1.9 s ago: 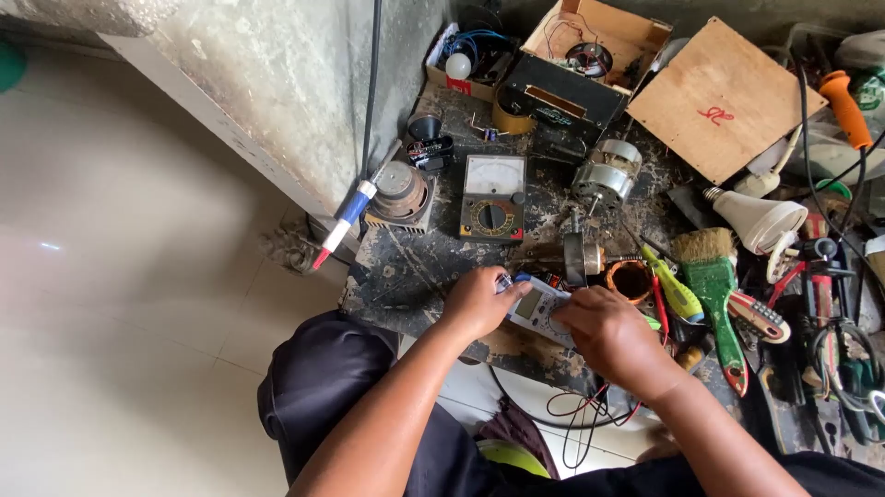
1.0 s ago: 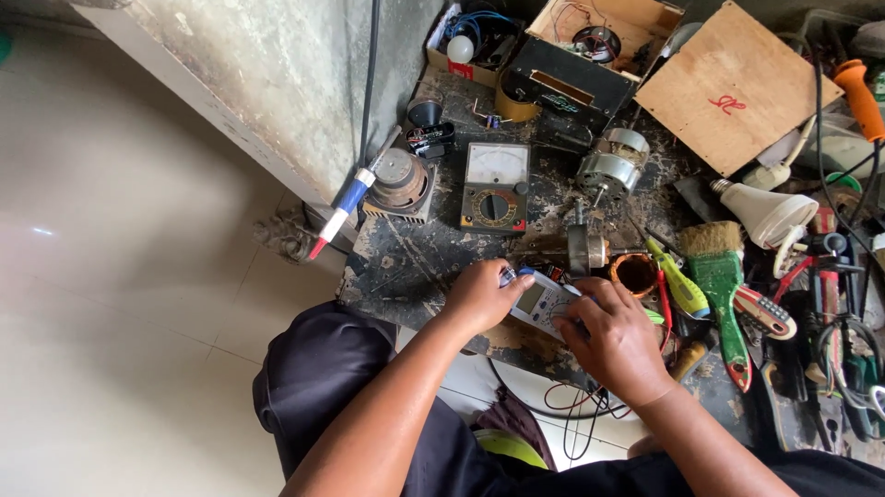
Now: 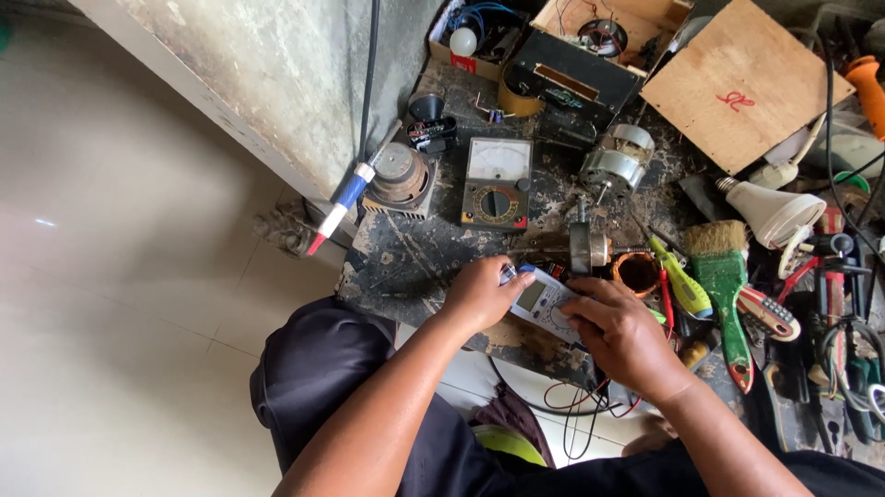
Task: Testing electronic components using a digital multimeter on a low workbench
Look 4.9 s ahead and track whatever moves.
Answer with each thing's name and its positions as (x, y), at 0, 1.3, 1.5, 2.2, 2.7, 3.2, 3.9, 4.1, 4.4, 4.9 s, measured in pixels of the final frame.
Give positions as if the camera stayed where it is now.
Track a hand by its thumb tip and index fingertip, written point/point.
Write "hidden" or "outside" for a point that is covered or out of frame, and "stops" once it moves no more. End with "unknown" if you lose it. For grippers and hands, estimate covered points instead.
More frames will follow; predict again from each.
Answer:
blue digital multimeter: (549, 305) (540, 326) (538, 331) (535, 334) stops
dark purple 9V battery: (507, 273) (504, 273) (499, 274) (501, 272) (498, 258) (496, 252) (494, 244) stops
black and orange 9V battery: (556, 269) hidden hidden hidden (570, 291) (563, 293) stops
left hand: (527, 279)/(511, 293) (524, 285)/(522, 278) (515, 289)/(515, 288) (494, 291)/(510, 278) (489, 275)/(492, 246) (538, 300)/(540, 279) (536, 308)/(549, 286) (534, 307)/(548, 285) (535, 304)/(541, 291) (537, 305)/(538, 293)
right hand: (573, 321)/(564, 312) (528, 362)/(545, 315) (573, 322)/(567, 285) (570, 300)/(560, 279) (568, 302)/(573, 281) (574, 292)/(572, 277) (560, 306)/(559, 287) (558, 305)/(556, 286) (563, 294)/(557, 283) (564, 296)/(556, 282)

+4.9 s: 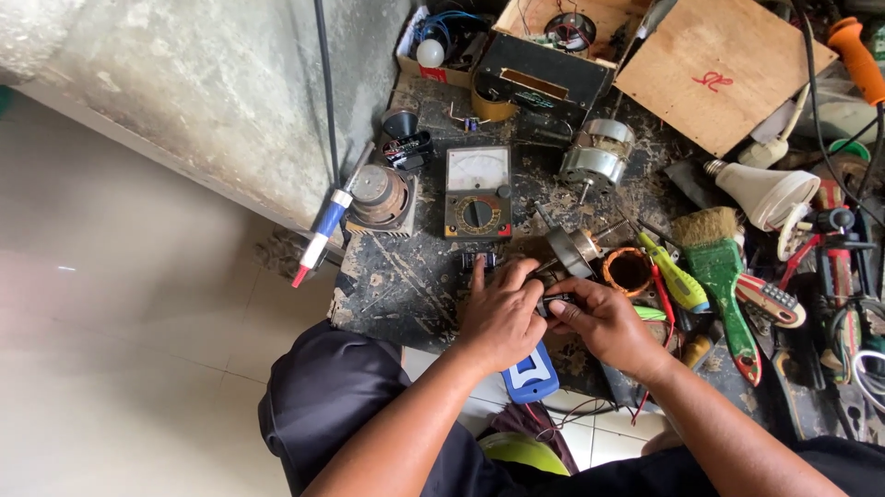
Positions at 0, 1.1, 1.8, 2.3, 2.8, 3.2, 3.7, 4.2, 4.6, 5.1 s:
dark purple 9V battery: (478, 260) (478, 260) (486, 262) (484, 262) (496, 264) (512, 296) (515, 315) (520, 311) (525, 304) (513, 317)
black and orange 9V battery: (555, 301) (575, 299) (644, 245) (639, 253) (634, 261) stops
left hand: (531, 316)/(532, 302) (532, 314)/(536, 289) (483, 282)/(482, 262) (479, 281)/(483, 257) (493, 278)/(494, 256) (502, 311)/(508, 284) (502, 333)/(514, 309) (500, 326)/(519, 307) (503, 312)/(520, 297) (492, 313)/(514, 309)
right hand: (556, 305)/(548, 290) (565, 318)/(566, 287) (633, 260)/(643, 228) (559, 300)/(566, 312) (542, 325)/(543, 304) (547, 319)/(544, 310) (552, 309)/(541, 305) (549, 309)/(539, 308) stops

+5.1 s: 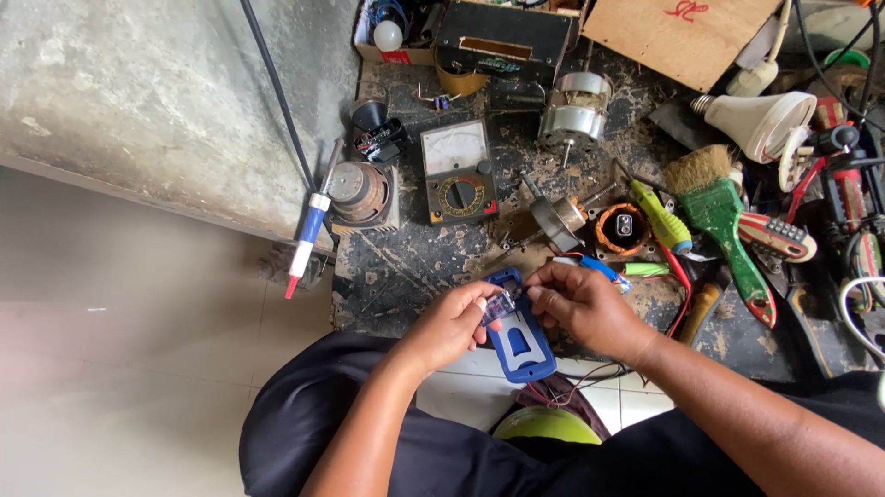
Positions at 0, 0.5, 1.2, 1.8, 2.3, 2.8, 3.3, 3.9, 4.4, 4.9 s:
left hand: (479, 302)/(503, 293) (480, 297)/(499, 287) (482, 298)/(502, 289) (485, 297)/(503, 289) (487, 298)/(505, 290) (486, 296)/(507, 291) (490, 296)/(508, 288) (490, 295)/(506, 282) (492, 296)/(511, 274) (496, 286)/(515, 288)
right hand: (535, 295)/(527, 293) (529, 295)/(523, 294) (527, 301)/(520, 298) (528, 293)/(522, 297) (532, 291)/(523, 296) (535, 290)/(525, 296) (532, 293)/(524, 298) (529, 299)/(520, 301) (526, 311)/(515, 311) (508, 339)/(514, 292)

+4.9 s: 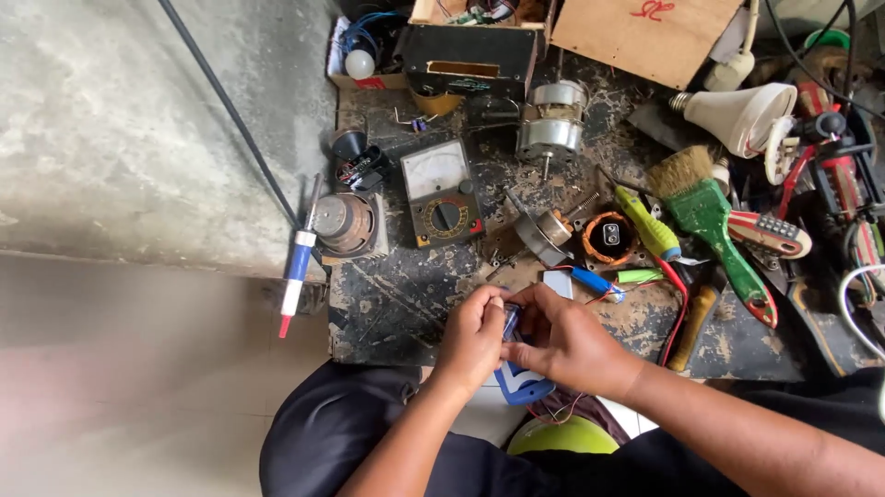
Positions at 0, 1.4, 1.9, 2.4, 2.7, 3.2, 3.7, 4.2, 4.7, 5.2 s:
blue digital multimeter: (519, 359) (496, 354) (488, 364) (484, 381) (483, 369) (480, 361) (483, 361) (497, 353) (494, 356) (492, 376)
dark purple 9V battery: (507, 322) (481, 312) (479, 315) (480, 325) (488, 310) (486, 306) hidden hidden hidden hidden
left hand: (493, 302)/(513, 301) (477, 325)/(483, 309) (476, 322)/(475, 314) (470, 332)/(471, 343) (474, 336)/(483, 312) (474, 317)/(462, 295) (469, 299)/(471, 284) (479, 301)/(481, 301) (478, 304)/(480, 295) (488, 313)/(489, 292)
right hand: (507, 356)/(511, 307) (520, 356)/(521, 322) (512, 362)/(521, 330) (513, 365)/(521, 334) (510, 369)/(510, 309) (492, 396)/(498, 308) (553, 373)/(503, 308) (547, 329)/(527, 303) (539, 330)/(517, 307) (525, 337)/(514, 295)

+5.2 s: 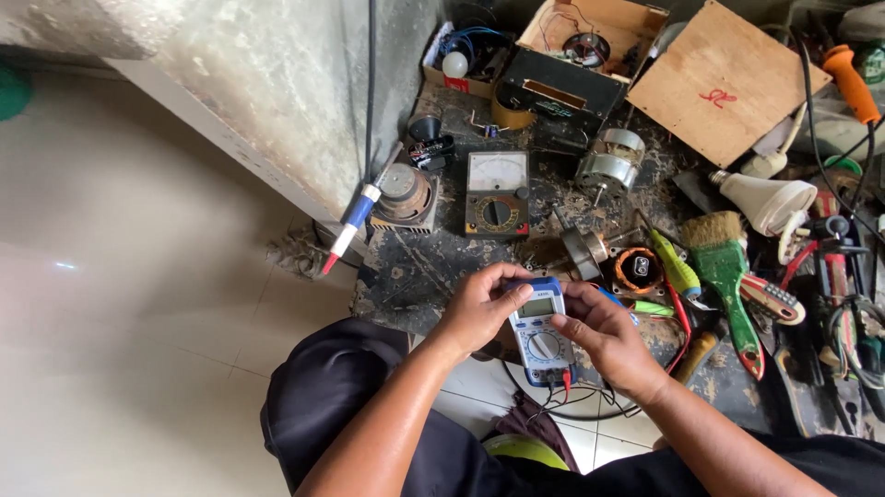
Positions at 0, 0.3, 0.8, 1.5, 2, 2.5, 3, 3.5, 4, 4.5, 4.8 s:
blue digital multimeter: (541, 331) (541, 318) (540, 327) (539, 329) (547, 335) (546, 329) (544, 333) (506, 309) (505, 328) (507, 334) (512, 337)
dark purple 9V battery: hidden hidden hidden (534, 312) (540, 315) (544, 302) (542, 305) (500, 275) (502, 294) (505, 299) (511, 303)
left hand: (531, 290)/(531, 276) (532, 288)/(533, 267) (535, 309)/(531, 256) (519, 290)/(543, 249) (526, 273)/(543, 255) (535, 299)/(532, 264) (537, 305)/(540, 266) (504, 279)/(487, 241) (509, 297)/(489, 255) (497, 308)/(488, 264) (498, 316)/(498, 269)
right hand: (554, 320)/(548, 285) (550, 328)/(556, 283) (524, 356)/(545, 315) (541, 333)/(562, 299) (533, 328)/(548, 296) (552, 306)/(562, 283) (550, 311)/(557, 287) (605, 291)/(600, 267) (604, 307)/(599, 287) (546, 372)/(543, 354) (555, 381)/(549, 367)

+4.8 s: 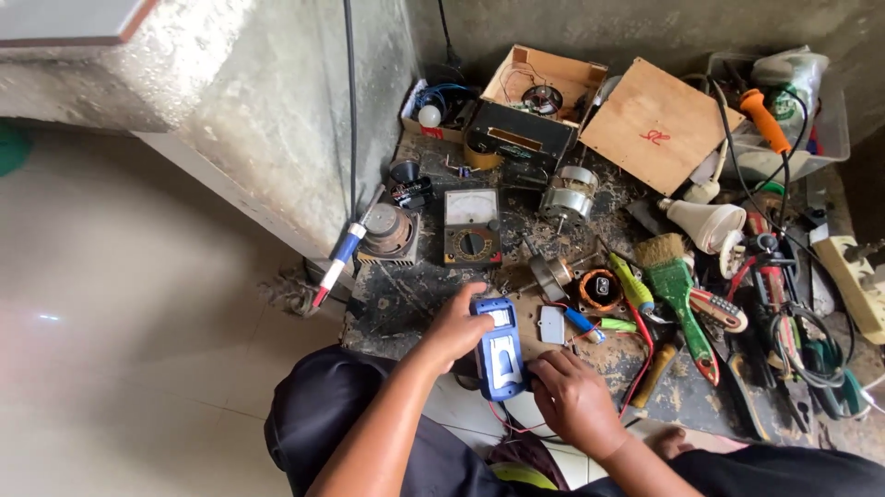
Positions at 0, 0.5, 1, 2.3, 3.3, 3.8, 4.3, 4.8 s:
blue digital multimeter: (499, 348) (497, 358) (495, 359) (505, 362) (513, 363) (510, 360) stops
dark purple 9V battery: (496, 318) (501, 330) (498, 332) (511, 330) stops
left hand: (485, 329)/(484, 287) (487, 335)/(505, 304) (484, 335)/(496, 314) (490, 326)/(506, 310) (500, 332)/(507, 307) (502, 329)/(507, 306) (497, 326)/(501, 312) (500, 329)/(500, 310)
right hand: (540, 386)/(534, 373) (545, 399)/(532, 387) (561, 394)/(546, 385) (551, 391)/(539, 373) (556, 391)/(543, 374) (557, 392)/(543, 374) (554, 386)/(545, 371) (547, 365)/(542, 352)

